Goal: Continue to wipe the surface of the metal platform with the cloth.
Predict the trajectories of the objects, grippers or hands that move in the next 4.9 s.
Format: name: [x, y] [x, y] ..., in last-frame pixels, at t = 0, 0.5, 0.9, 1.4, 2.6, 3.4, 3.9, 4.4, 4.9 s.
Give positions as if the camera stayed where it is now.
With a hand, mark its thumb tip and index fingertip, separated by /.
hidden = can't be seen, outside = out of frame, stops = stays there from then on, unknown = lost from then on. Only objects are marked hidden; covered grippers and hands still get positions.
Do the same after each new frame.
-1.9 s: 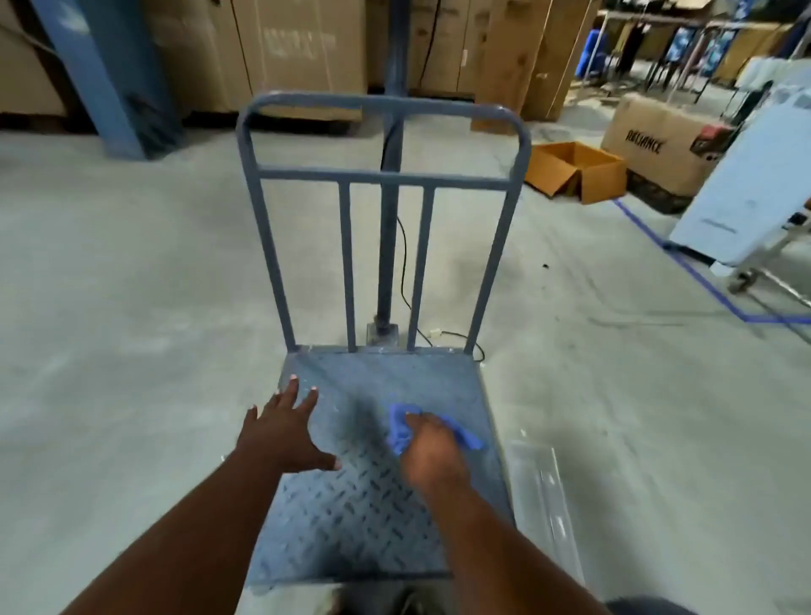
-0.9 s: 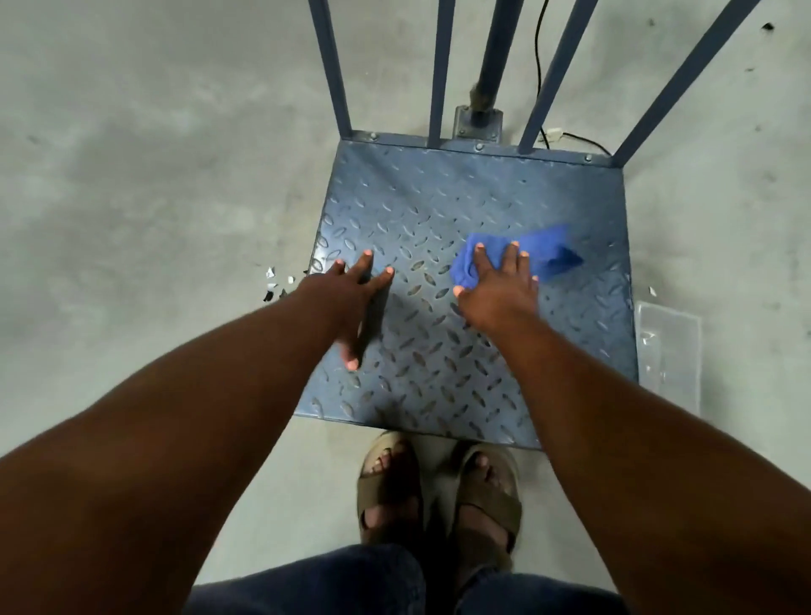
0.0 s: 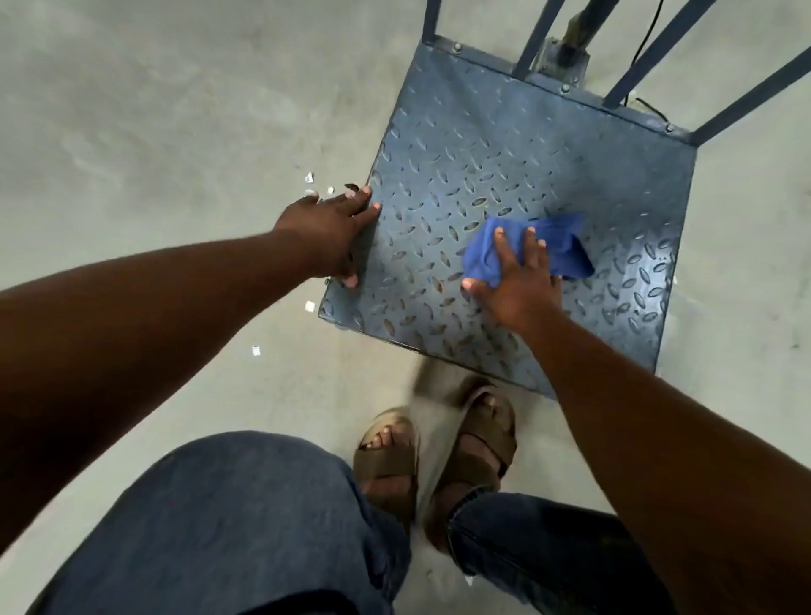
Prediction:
blue cloth: [525, 247] [437, 263] [517, 289] [508, 310] [427, 308] [514, 351] [633, 413] [684, 209] [533, 313]
left hand: [354, 287]/[378, 193] [346, 309]/[369, 202] [348, 314]/[365, 199] [340, 314]/[370, 200] [344, 312]/[366, 196] [359, 305]/[381, 215] [332, 317]/[368, 210] [374, 299]/[397, 205] [380, 272]/[380, 212]
right hand: [463, 278]/[499, 230] [402, 314]/[408, 268] [492, 308]/[498, 287] [487, 323]/[517, 293] [417, 363]/[419, 300] [542, 399]/[503, 345] [623, 415]/[637, 393] [661, 204]/[668, 214] [534, 361]/[519, 315]

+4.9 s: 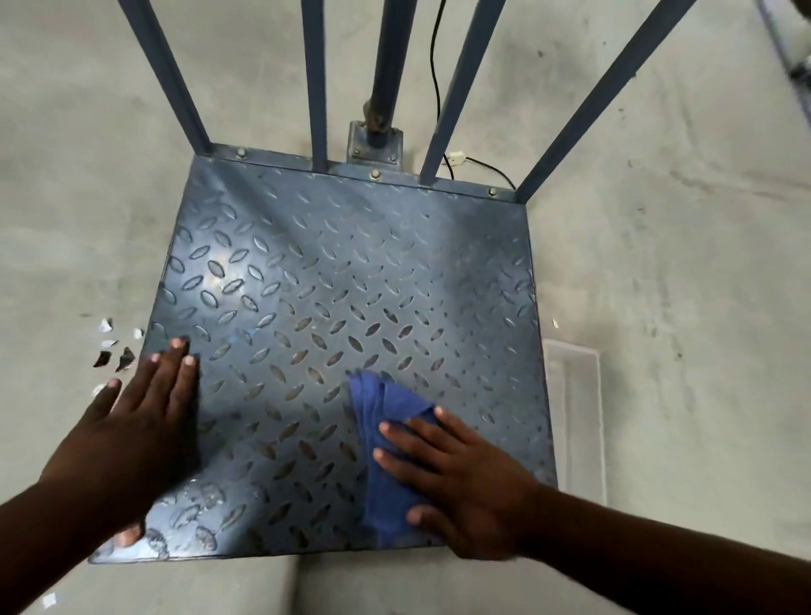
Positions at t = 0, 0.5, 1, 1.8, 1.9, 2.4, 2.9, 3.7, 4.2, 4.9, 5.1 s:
blue cloth: [395, 450] [314, 248] [505, 222] [441, 203] [352, 192] [230, 183] [195, 251] [98, 387] [108, 335] [271, 270] [302, 290]
left hand: [194, 445]/[183, 362] [170, 465]/[168, 374] [165, 444]/[171, 394] [181, 455]/[177, 400] [183, 486]/[180, 387] [221, 428]/[182, 352] [218, 421]/[178, 358] [219, 424]/[181, 367] [217, 424]/[183, 368] [220, 422]/[175, 354] [220, 422]/[174, 354]
right hand: [409, 520]/[379, 457] [292, 295]/[292, 260] [501, 230]/[536, 228] [402, 213]/[444, 198] [308, 213]/[340, 186] [212, 231]/[223, 195] [222, 302]/[196, 267] [103, 384]/[138, 378] [134, 356]/[157, 356] [276, 243]/[260, 252] [347, 245]/[340, 262]

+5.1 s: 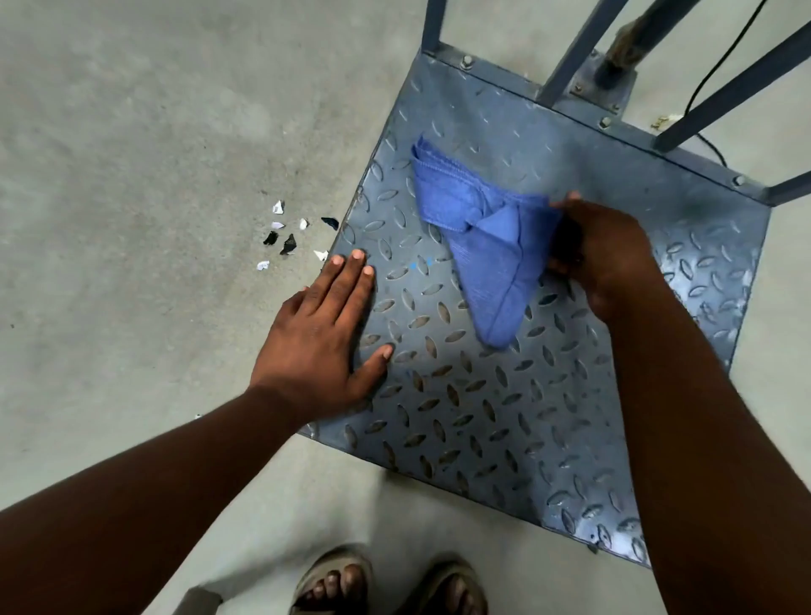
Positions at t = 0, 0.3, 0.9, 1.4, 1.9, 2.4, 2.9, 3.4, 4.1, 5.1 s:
blue cloth: [488, 235] [475, 231] [484, 219] [438, 246] [469, 292] [560, 275] [516, 310] [453, 382] [521, 345] [685, 372]
left hand: [385, 341]/[360, 262] [385, 339]/[360, 263] [386, 340]/[361, 263] [387, 342]/[366, 266] [386, 342]/[362, 264] [379, 333]/[363, 263] [336, 294]/[326, 246] [325, 283]/[319, 282] [319, 279]/[337, 294] [321, 273]/[327, 302]
right hand: [561, 201]/[541, 216] [495, 232]/[513, 220] [467, 255]/[503, 248] [442, 251]/[443, 230] [433, 328]/[434, 272] [518, 282]/[562, 250] [469, 334]/[488, 277] [419, 402]/[431, 346] [472, 349]/[507, 301] [642, 344]/[696, 333]

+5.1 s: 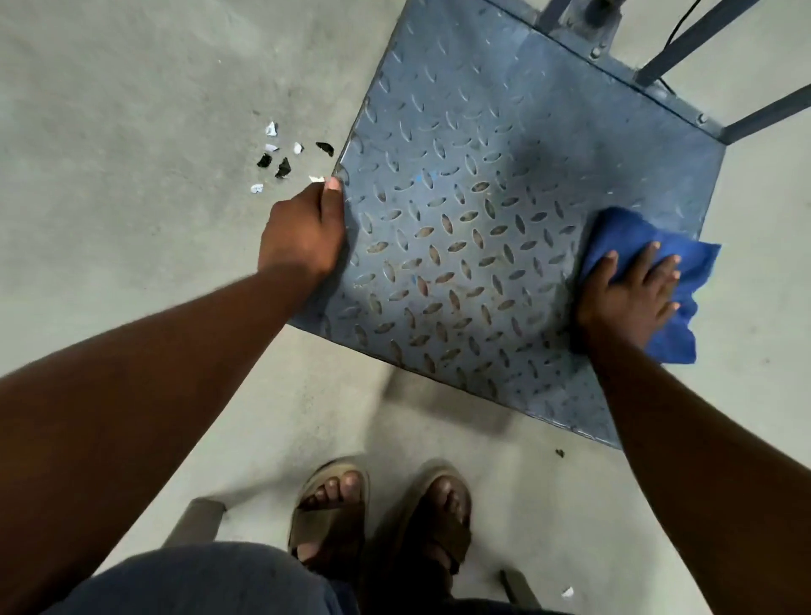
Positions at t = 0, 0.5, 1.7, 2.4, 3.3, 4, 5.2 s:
blue cloth: [649, 281] [490, 313] [682, 184] [409, 85] [532, 73] [627, 148] [695, 151]
left hand: [330, 176]/[331, 213] [348, 183]/[325, 217] [359, 193]/[328, 214] [356, 190]/[323, 218] [361, 189]/[329, 215] [365, 196]/[330, 190] [386, 225]/[361, 157]
right hand: [616, 256]/[659, 250] [449, 317]/[488, 279] [649, 164]/[693, 156] [350, 107]/[360, 89] [501, 96]/[523, 51] [590, 157]/[617, 115] [675, 128]/[700, 107]

